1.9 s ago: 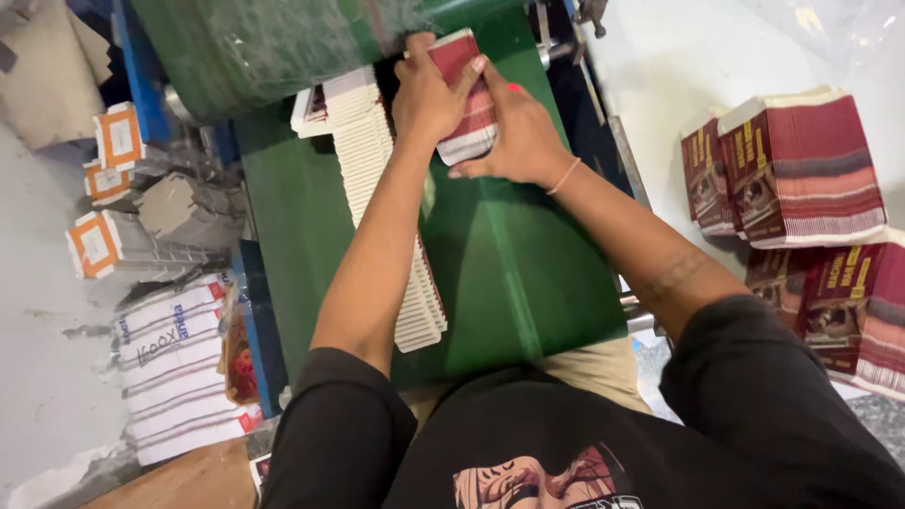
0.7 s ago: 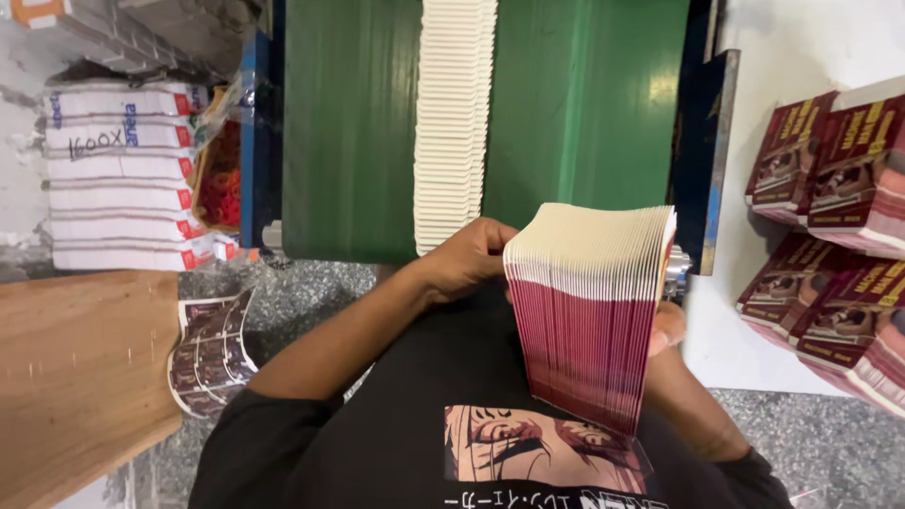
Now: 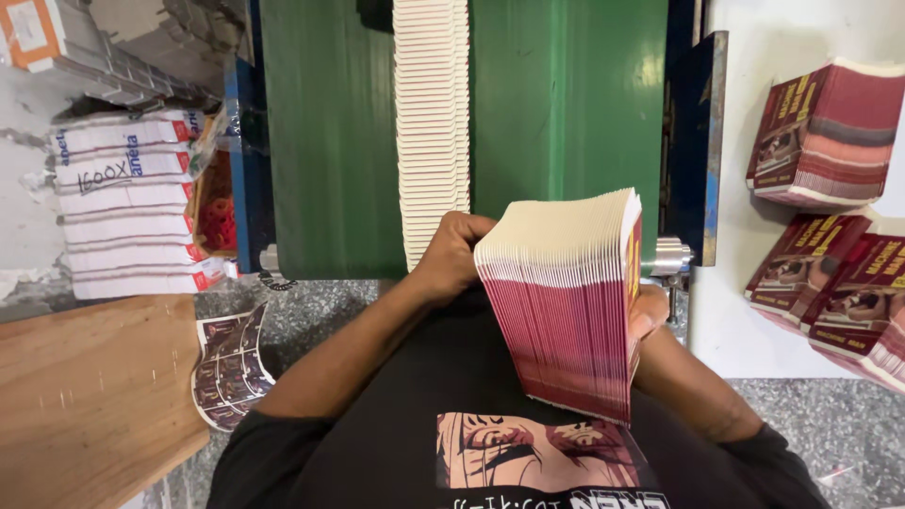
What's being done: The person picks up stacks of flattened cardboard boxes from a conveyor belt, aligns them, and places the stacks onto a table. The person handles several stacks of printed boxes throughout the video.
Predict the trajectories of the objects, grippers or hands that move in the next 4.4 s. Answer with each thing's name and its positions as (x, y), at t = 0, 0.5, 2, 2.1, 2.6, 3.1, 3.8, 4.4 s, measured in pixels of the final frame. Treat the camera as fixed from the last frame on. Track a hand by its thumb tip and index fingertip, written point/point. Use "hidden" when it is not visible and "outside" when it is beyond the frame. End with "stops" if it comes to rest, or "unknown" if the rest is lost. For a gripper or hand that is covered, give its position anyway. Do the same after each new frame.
stack of maroon flattened boxes: (563, 300) (532, 252) (841, 310) (835, 308) hidden hidden hidden outside
stack of maroon flattened boxes: (433, 127) (433, 127) (412, 171) (413, 170) (408, 164) (416, 149) (467, 173) outside
left hand: (520, 258)/(523, 248) (450, 281)/(489, 139) (414, 262)/(372, 219) (412, 246)/(370, 200) (407, 217)/(390, 177) (396, 131)/(402, 107) (454, 272)/(423, 175) outside
right hand: (625, 319)/(539, 220) (572, 307)/(562, 191) (438, 175)/(441, 140) (414, 178)/(418, 142) (512, 139)/(535, 76) (424, 130)/(424, 81) (495, 234)/(520, 136) (608, 18)/outside

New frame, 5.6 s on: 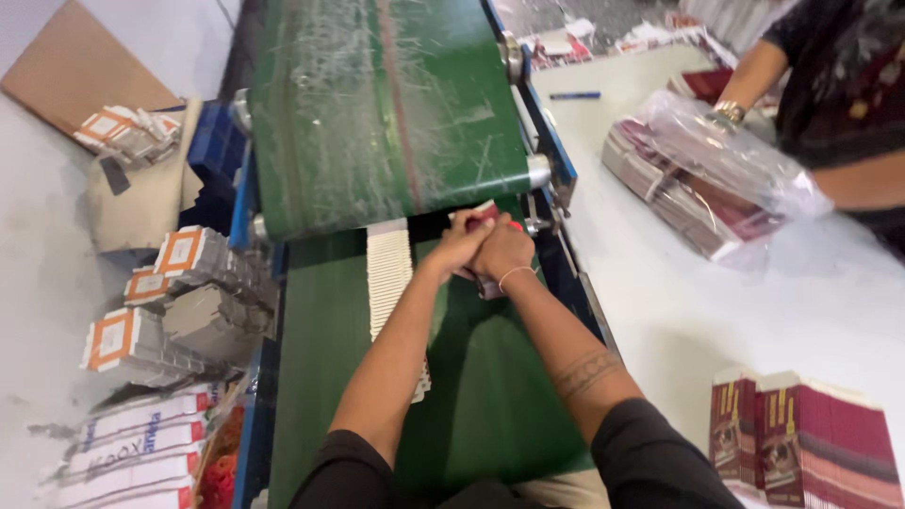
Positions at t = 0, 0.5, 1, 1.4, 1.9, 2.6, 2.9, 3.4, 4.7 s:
stack of maroon flattened boxes: (482, 247) (541, 358) (523, 459) (530, 461) (493, 439) (531, 373) (639, 317) (661, 322) (678, 325)
stack of maroon flattened boxes: (392, 290) (392, 290) (392, 290) (392, 290) (392, 290) (392, 290) (392, 290) (392, 290) (434, 351)
left hand: (487, 223)/(475, 214) (461, 343)/(472, 335) (479, 447)/(488, 407) (474, 434)/(488, 412) (434, 429)/(458, 363) (491, 462)/(490, 429) (445, 450)/(449, 427) outside/(379, 482) (426, 432)/(413, 363)
right hand: (464, 257)/(504, 226) (555, 370)/(529, 354) (591, 466)/(532, 432) (574, 468)/(507, 416) (512, 479)/(489, 396) (539, 373)/(527, 368) (639, 326)/(628, 328) (613, 311)/(643, 300) (446, 379)/(458, 319)

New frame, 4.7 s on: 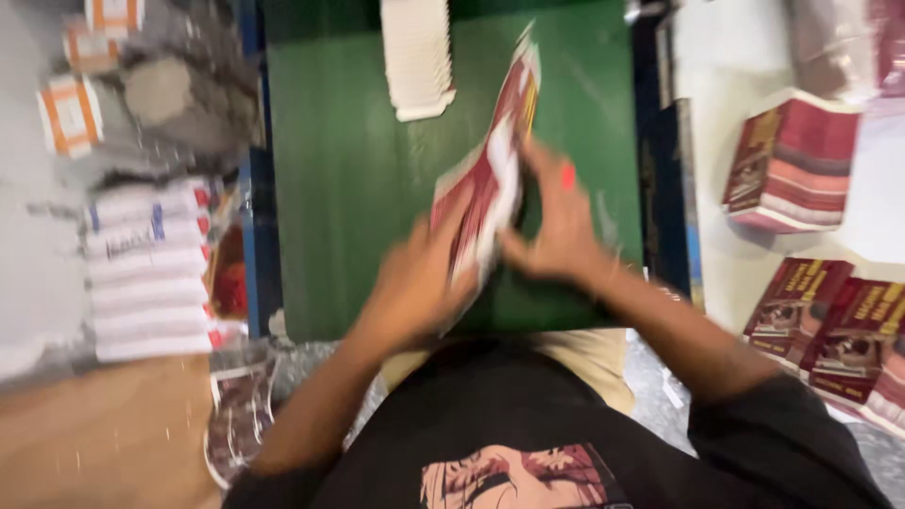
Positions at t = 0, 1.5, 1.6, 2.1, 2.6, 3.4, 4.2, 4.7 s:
stack of maroon flattened boxes: (488, 184) (545, 53) (546, 54) (526, 176) (528, 358) (488, 316) (566, 218) (826, 155)
left hand: (467, 277)/(455, 195) (549, 29)/outside (546, 5)/outside (445, 164)/(451, 144) (503, 320)/(517, 313) (454, 330)/(482, 241) (509, 345)/(513, 303) (451, 281)/(457, 268)
right hand: (499, 222)/(529, 144) (515, 116)/(577, 16) (515, 86)/(581, 40) (538, 184)/(546, 138) (607, 369)/(544, 321) (528, 359)/(510, 267) (602, 221)/(579, 210) (816, 165)/(900, 152)

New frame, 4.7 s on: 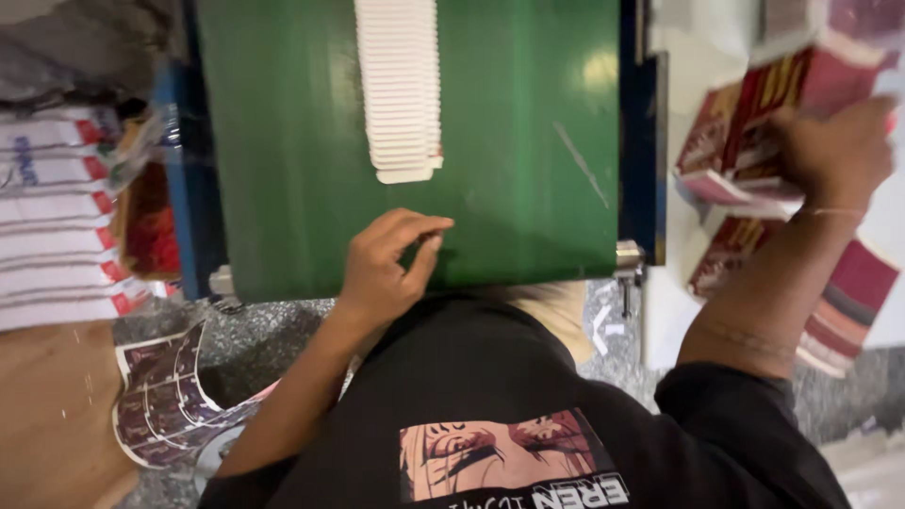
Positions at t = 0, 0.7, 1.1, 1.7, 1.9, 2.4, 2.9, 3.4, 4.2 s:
stack of maroon flattened boxes: (806, 113) (817, 130) stops
stack of maroon flattened boxes: (400, 88) (398, 49) outside outside (390, 4) (391, 15) (390, 33) (451, 161) outside
left hand: (433, 235)/(440, 220) (398, 158)/(380, 120) outside (395, 20)/outside (395, 20)/outside (396, 37)/outside (389, 34)/outside (428, 223)/(402, 147) outside
right hand: (794, 123)/(870, 116) (464, 137)/(450, 118) (407, 10)/outside (405, 26)/outside (405, 30)/outside (403, 43)/outside outside (453, 160)/(471, 75) outside

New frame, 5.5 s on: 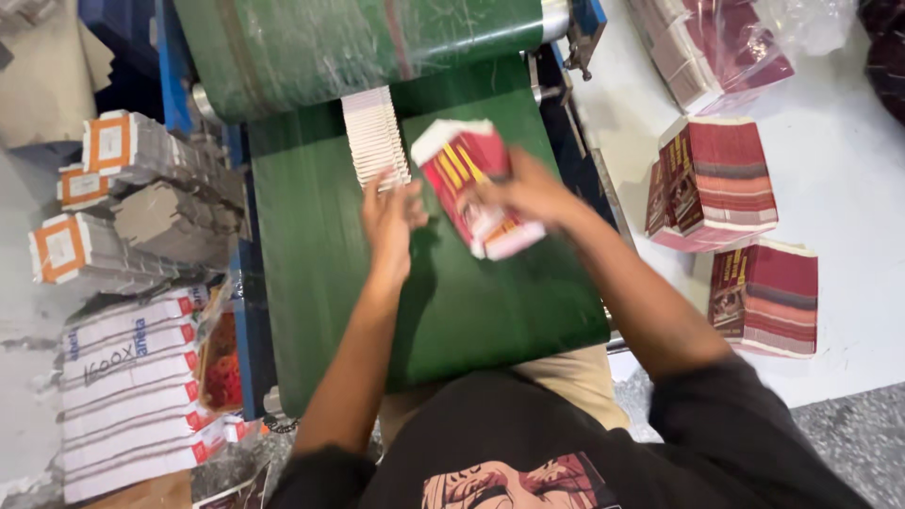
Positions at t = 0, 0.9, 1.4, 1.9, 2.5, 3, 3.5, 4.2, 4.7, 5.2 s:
stack of maroon flattened boxes: (478, 188) (510, 314) (491, 290) (548, 241) (770, 294) (791, 321) stops
stack of maroon flattened boxes: (375, 137) (375, 137) (375, 137) (375, 137) (375, 137) (375, 137) (380, 196) (380, 176) (372, 179) (364, 185)
left hand: (400, 184)/(394, 168) (362, 264)/(386, 258) (461, 298)/(471, 278) (525, 344)/(522, 307) (461, 295)/(464, 279) (372, 260)/(349, 231) (382, 235)/(364, 219) (376, 174)/(358, 160) (374, 189)/(349, 168) (371, 203)/(343, 180)
right hand: (477, 192)/(491, 161) (556, 341)/(506, 297) (508, 325)/(492, 261) (569, 254)/(547, 246) (745, 304)/(817, 303) (532, 252)/(554, 215) (411, 230)/(423, 208) (390, 203)/(411, 170) (390, 217)/(405, 180) (385, 230)/(401, 192)

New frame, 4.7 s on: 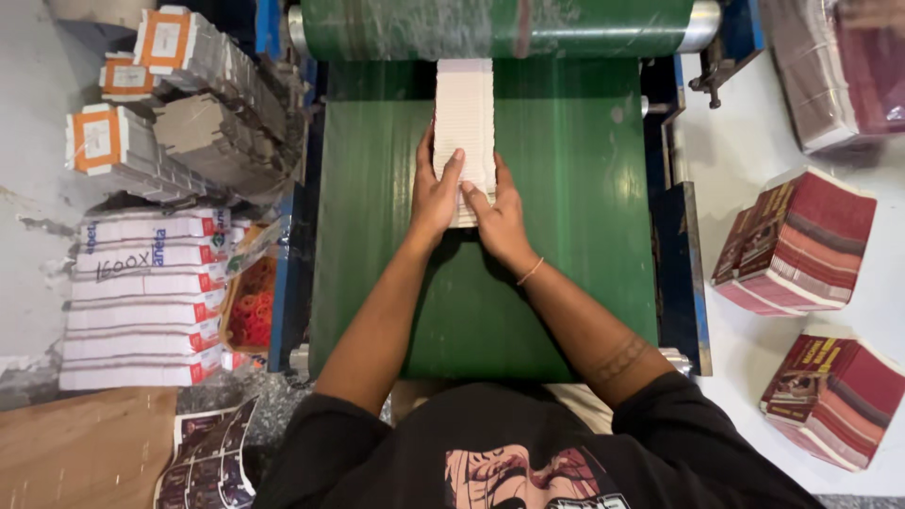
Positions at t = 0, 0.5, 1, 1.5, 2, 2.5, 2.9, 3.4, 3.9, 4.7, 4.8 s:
stack of maroon flattened boxes: (464, 141) (456, 145) (458, 144) (452, 150) (454, 146) (507, 234) (553, 107) (557, 114) (574, 100) (573, 162) (571, 228)
left hand: (458, 152)/(436, 123) (453, 166)/(428, 134) (457, 171)/(429, 139) (460, 188)/(426, 147) (446, 150)/(426, 131) (482, 298)/(472, 238) (536, 141)/(543, 73) (574, 126)/(533, 91) (601, 87)/(554, 59) (559, 167)/(547, 103) (533, 251)/(530, 171)
right hand: (468, 186)/(491, 151) (460, 198)/(483, 162) (460, 201)/(483, 165) (466, 203)/(484, 172) (454, 124)/(457, 90) (508, 250)/(530, 212) (580, 126)/(576, 109) (584, 142)/(591, 111) (535, 171)/(591, 106) (559, 163)/(607, 119) (582, 257)/(602, 186)

